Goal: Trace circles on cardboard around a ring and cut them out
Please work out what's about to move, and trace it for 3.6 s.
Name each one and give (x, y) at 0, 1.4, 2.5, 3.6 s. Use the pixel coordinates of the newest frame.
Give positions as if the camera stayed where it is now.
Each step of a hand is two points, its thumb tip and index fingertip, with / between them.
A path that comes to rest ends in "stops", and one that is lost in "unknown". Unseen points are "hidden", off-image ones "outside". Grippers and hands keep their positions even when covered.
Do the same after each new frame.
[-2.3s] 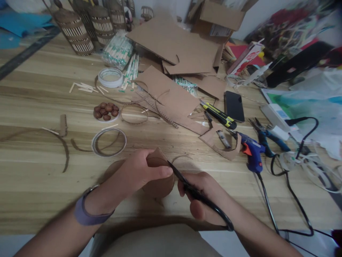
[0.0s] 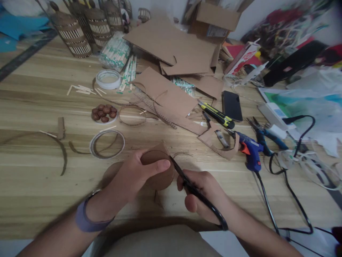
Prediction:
round brown cardboard piece: (158, 169) (160, 174) (158, 175) (160, 178)
left hand: (173, 162)/(171, 159) (176, 168)/(174, 166) (172, 164)/(171, 164) (174, 167)/(172, 164)
right hand: (188, 205)/(180, 193) (188, 196)/(185, 198) (194, 203)/(180, 197) (191, 202)/(181, 196)

